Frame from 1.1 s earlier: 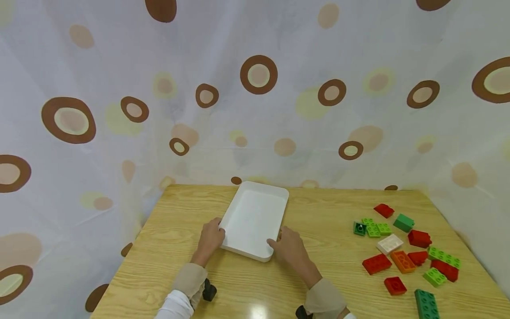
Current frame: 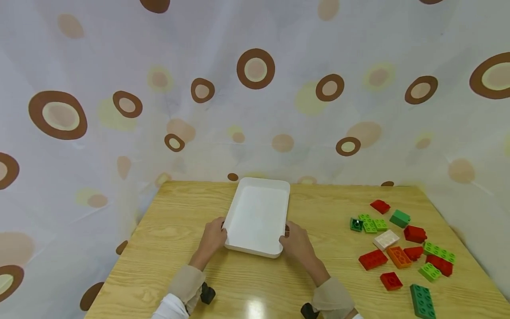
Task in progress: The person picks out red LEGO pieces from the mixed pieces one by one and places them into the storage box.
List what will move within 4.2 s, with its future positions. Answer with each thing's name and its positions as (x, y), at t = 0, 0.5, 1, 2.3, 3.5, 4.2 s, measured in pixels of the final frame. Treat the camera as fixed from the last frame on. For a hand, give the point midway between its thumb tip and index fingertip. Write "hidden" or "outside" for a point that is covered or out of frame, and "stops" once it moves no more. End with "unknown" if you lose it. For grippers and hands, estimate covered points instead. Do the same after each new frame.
white rectangular storage tray: (257, 217) (268, 221) (277, 224) (296, 241) stops
left hand: (234, 223) (243, 227) (252, 232) (269, 248) stops
right hand: (287, 227) (300, 230) (310, 233) (330, 252) (365, 251) (366, 256)

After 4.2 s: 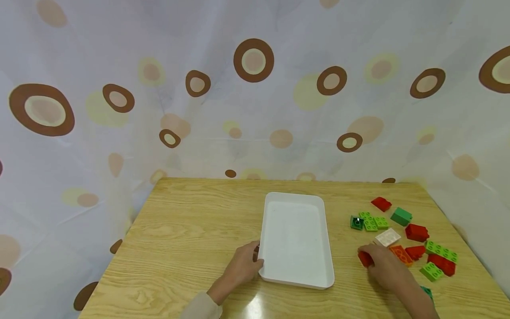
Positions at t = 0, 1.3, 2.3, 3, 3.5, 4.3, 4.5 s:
long red rectangular brick: (367, 258) (331, 245) (307, 260) (305, 263) (304, 264) (309, 259) (309, 259)
right hand: (366, 255) (330, 243) (308, 256) (306, 258) (305, 259) (316, 254) (323, 254)

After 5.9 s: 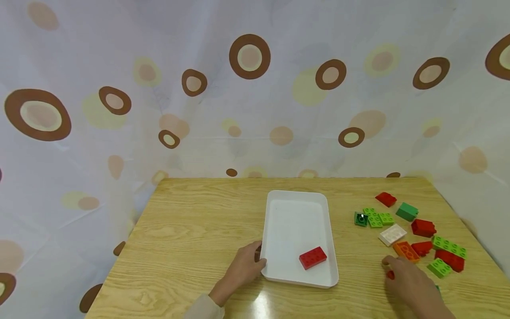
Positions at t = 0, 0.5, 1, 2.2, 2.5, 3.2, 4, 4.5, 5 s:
small red square brick: (391, 275) (384, 260) (362, 244) (328, 234) (322, 237) (317, 240) (313, 239) (311, 238) (316, 239)
right hand: (384, 270) (379, 258) (358, 241) (328, 231) (322, 233) (317, 236) stops

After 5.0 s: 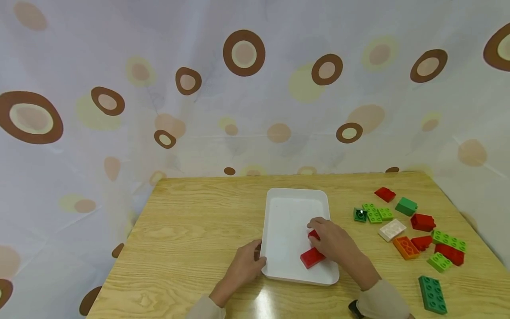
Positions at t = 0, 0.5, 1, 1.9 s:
right hand: (313, 231) (332, 233) (371, 233) (404, 236)

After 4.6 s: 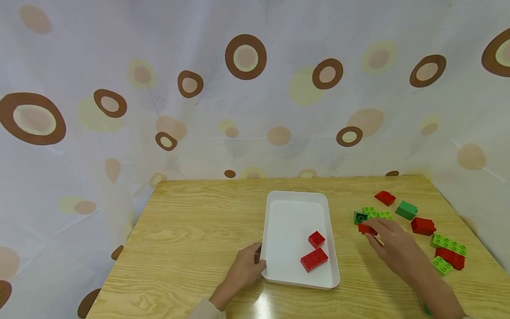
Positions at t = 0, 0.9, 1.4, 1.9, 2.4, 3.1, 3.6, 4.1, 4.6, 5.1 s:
narrow red sloped brick: (367, 229) (321, 236) (310, 244) (304, 249) (303, 250) (303, 251) (307, 248) stops
right hand: (364, 227) (323, 238) (313, 245) (308, 249) (307, 249) (306, 248) (311, 246) (336, 227) (357, 215) (367, 204)

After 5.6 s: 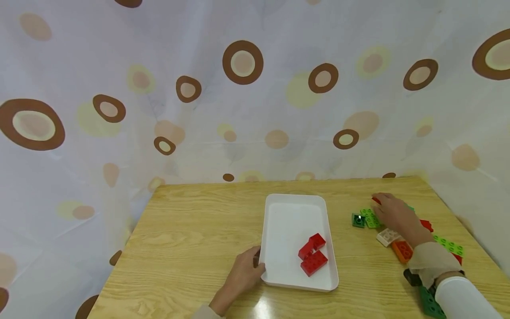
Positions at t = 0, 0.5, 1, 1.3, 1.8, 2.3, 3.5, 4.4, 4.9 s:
red curved brick: (377, 199) (377, 199) (378, 199) (377, 201) (376, 202) (363, 193) (323, 202) (314, 212) (309, 218)
right hand: (374, 201) (377, 198) (379, 201) (379, 201) (378, 200) (364, 192) (327, 203) (317, 214) (313, 220)

